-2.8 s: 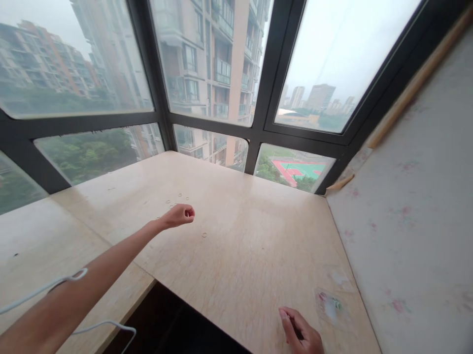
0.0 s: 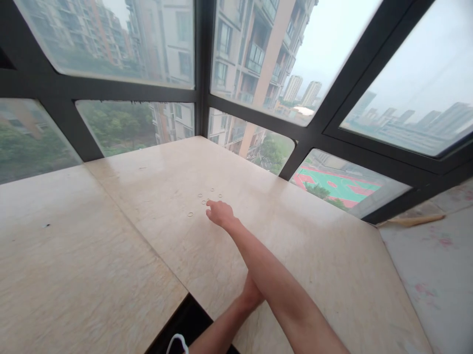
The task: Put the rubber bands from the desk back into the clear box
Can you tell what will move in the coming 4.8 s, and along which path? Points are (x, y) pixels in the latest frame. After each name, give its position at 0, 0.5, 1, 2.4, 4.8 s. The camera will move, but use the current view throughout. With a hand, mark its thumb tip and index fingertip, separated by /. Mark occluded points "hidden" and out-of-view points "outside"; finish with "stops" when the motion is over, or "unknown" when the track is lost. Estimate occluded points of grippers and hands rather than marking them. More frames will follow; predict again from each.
tan rubber band: (203, 202) (209, 208) (217, 216) outside hidden

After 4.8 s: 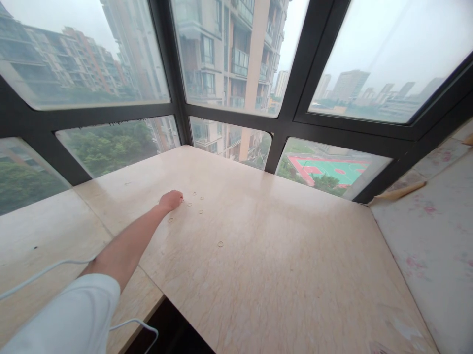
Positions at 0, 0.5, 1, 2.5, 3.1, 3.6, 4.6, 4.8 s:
tan rubber band: (182, 200) (185, 203) (242, 210) outside hidden hidden hidden hidden
left hand: (183, 201)/(182, 203) (183, 204)/(182, 204) (246, 212)/(240, 207) outside (276, 288)/(279, 290) (254, 286)/(262, 293) (265, 299)/(263, 303) (261, 298)/(262, 301)

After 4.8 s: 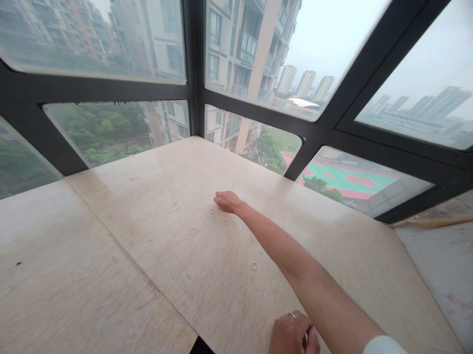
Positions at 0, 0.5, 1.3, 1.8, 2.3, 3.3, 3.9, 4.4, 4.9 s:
tan rubber band: (215, 198) (229, 214) (340, 299) outside outside outside outside outside outside
left hand: (309, 336)/(310, 341) (307, 323)/(314, 330) (316, 319)/(314, 324) (319, 320)/(312, 315) (324, 322)/(310, 310) (321, 323)/(307, 310) stops
right hand: (219, 203)/(218, 206) (233, 216)/(235, 216) (359, 314)/(355, 299) outside outside outside outside outside outside

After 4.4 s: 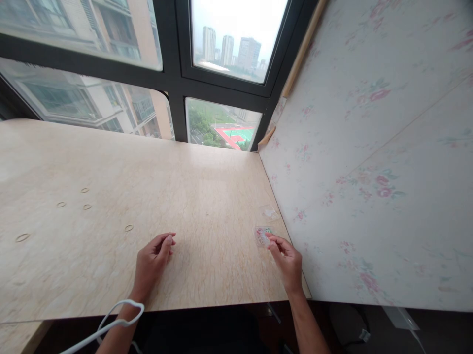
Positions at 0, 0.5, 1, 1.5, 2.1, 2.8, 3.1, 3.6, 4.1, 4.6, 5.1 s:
tan rubber band: (129, 227) (129, 227) (129, 227) (129, 227) (125, 229) (176, 221) (218, 220) (271, 232) (271, 232) hidden hidden
left hand: (172, 237)/(175, 236) (172, 237)/(175, 236) (172, 239)/(175, 236) (120, 231)/(123, 227) (123, 230)/(122, 236) (176, 221)/(174, 224) (219, 221)/(215, 222) (270, 233)/(272, 233) (267, 233)/(272, 231) (207, 235)/(211, 233) (157, 298)/(162, 294)
right hand: (272, 242)/(268, 239) (270, 242)/(265, 240) (253, 266)/(248, 265) (248, 270)/(243, 267) (246, 272)/(242, 270) (246, 270)/(241, 270) (248, 267)/(240, 269) (249, 265)/(242, 267) (249, 264)/(242, 267) (242, 269)/(237, 268) (143, 242)/(143, 247)

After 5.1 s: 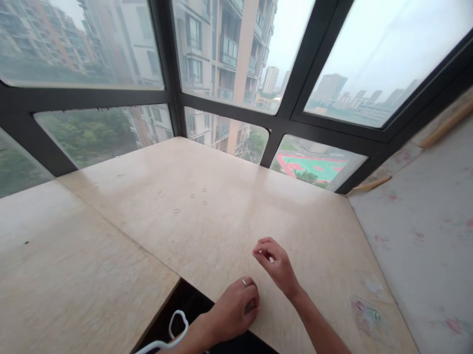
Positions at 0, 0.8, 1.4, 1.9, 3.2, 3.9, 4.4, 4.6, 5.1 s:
tan rubber band: (204, 205) (202, 201) (225, 214) (246, 251) (259, 276) (271, 285) (301, 302) (316, 309) (344, 325)
left hand: (250, 309)/(257, 309) (254, 321)/(254, 316) (249, 315)/(254, 314) (247, 257)/(244, 251) (262, 278)/(261, 278) (272, 285)/(270, 291) (306, 300)/(302, 309) (324, 311)/(317, 318) (350, 327)/(344, 335)
right hand: (255, 251)/(254, 255) (204, 202)/(205, 205) (225, 215)/(224, 215) (250, 250)/(249, 253) (264, 276)/(260, 276) (277, 289)/(275, 292) (310, 304)/(302, 298) (324, 311)/(314, 309) (362, 331)/(345, 326)

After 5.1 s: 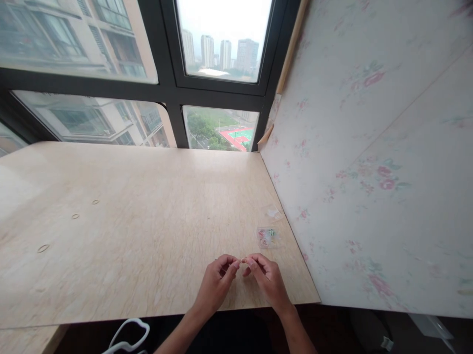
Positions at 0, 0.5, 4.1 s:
tan rubber band: (242, 261) (277, 241) hidden
left hand: (240, 261)/(241, 269) (239, 259)/(239, 264) (35, 261)/(30, 268)
right hand: (249, 259)/(242, 262) (282, 243)/(277, 242) unknown

